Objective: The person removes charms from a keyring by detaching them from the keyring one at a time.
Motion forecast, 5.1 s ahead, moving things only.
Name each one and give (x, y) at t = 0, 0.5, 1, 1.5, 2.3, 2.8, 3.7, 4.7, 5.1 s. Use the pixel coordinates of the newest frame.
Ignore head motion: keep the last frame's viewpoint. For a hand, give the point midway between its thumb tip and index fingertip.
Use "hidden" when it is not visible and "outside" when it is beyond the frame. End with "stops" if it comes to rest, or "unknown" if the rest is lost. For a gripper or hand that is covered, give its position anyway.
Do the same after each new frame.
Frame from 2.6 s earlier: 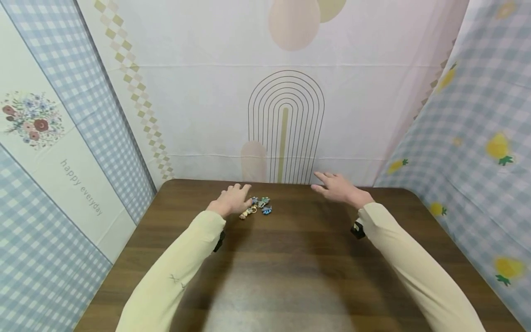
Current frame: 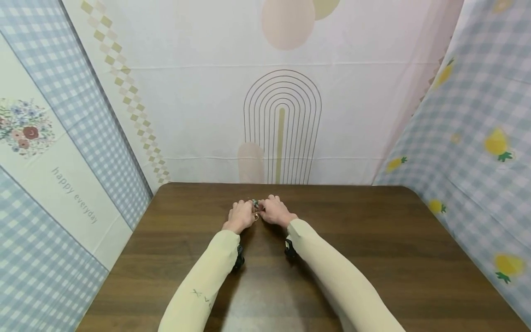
cream figurine charm with gold ring: hidden hidden (255, 220) (264, 214) (272, 212) (272, 208) (280, 207) hidden hidden
keyring with keys and blue and green charms: (257, 207) (259, 212) (268, 218) (275, 209) (283, 205) (282, 205) (287, 205) (281, 205) (282, 205)
left hand: (255, 214) (255, 215) (262, 207) (271, 201) (279, 199) (277, 196) (285, 194) (282, 197) (280, 197)
right hand: (263, 213) (265, 213) (271, 207) (279, 198) (287, 191) (287, 197) (292, 198) (286, 204) (287, 204)

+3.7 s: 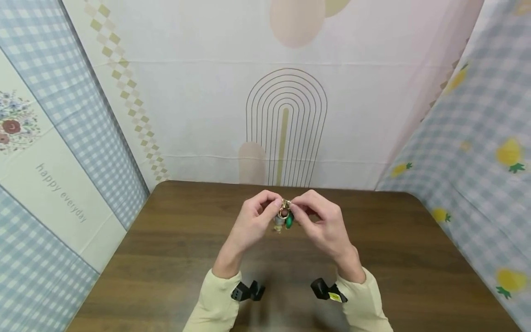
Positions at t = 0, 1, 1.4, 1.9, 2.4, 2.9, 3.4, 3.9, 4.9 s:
cream figurine charm with gold ring: (278, 223) hidden hidden hidden hidden hidden hidden (268, 242) (273, 240)
keyring with keys and blue and green charms: (287, 217) (280, 217) (282, 218) (285, 225) (283, 215) (283, 222) (286, 226) (282, 233) (285, 232)
left hand: (285, 204) (281, 207) (279, 207) (286, 214) (280, 211) (279, 214) (282, 217) (286, 223) (288, 223)
right hand: (292, 209) (286, 216) (286, 217) (291, 220) (291, 221) (289, 226) (289, 231) (289, 237) (293, 234)

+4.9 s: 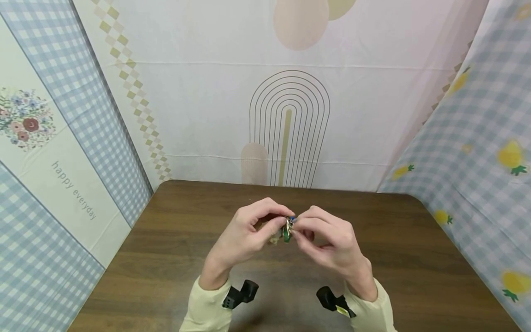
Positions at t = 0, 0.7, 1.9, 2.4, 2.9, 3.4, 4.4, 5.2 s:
right hand: (296, 231) (294, 231) (294, 229) (292, 229) (288, 227) (293, 229) (300, 227) (301, 219)

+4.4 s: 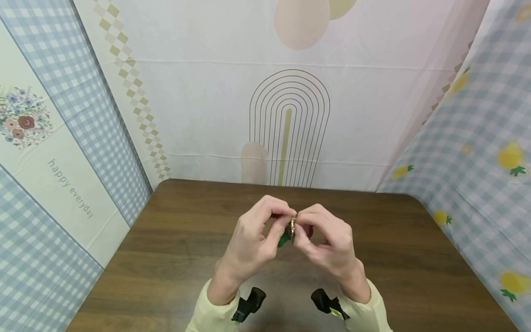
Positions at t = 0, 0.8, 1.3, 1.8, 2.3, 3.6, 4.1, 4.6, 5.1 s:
keyring with keys and blue and green charms: (287, 235) (292, 238) (294, 251) (300, 250) (296, 245) (297, 246) (299, 241) (300, 238) (299, 244)
left hand: (293, 215) (295, 217) (301, 229) (302, 233) (299, 226) stops

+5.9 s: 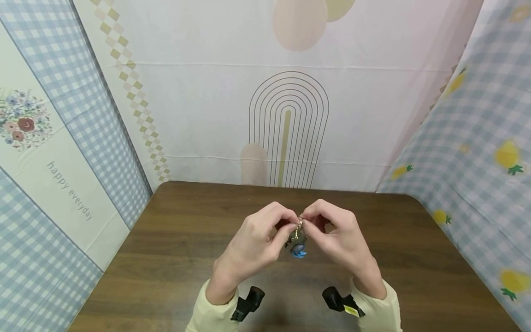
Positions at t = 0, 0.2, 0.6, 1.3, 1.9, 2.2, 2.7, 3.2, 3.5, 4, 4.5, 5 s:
cream figurine charm with gold ring: hidden hidden hidden (276, 229) (247, 204) (235, 205) (222, 216) (219, 224) stops
keyring with keys and blue and green charms: (298, 243) (299, 243) (299, 245) (307, 232) (302, 231) stops
left hand: (299, 225) (298, 225) (299, 226) (290, 219) (255, 196) (236, 195) (220, 205) (215, 213) (215, 212) (216, 208) (219, 199) (226, 193)

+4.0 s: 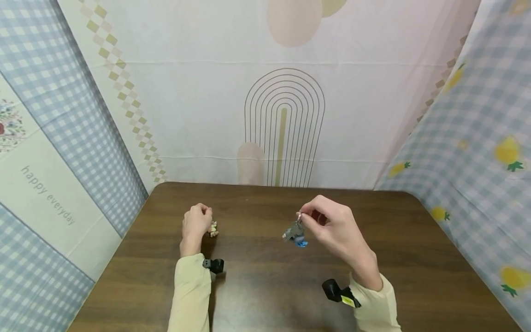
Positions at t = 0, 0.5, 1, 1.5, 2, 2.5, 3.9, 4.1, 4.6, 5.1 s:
left hand: (212, 210) (215, 201) (221, 195) (241, 199) (287, 222) (298, 233) (297, 225) (298, 225) (295, 223) (295, 221)

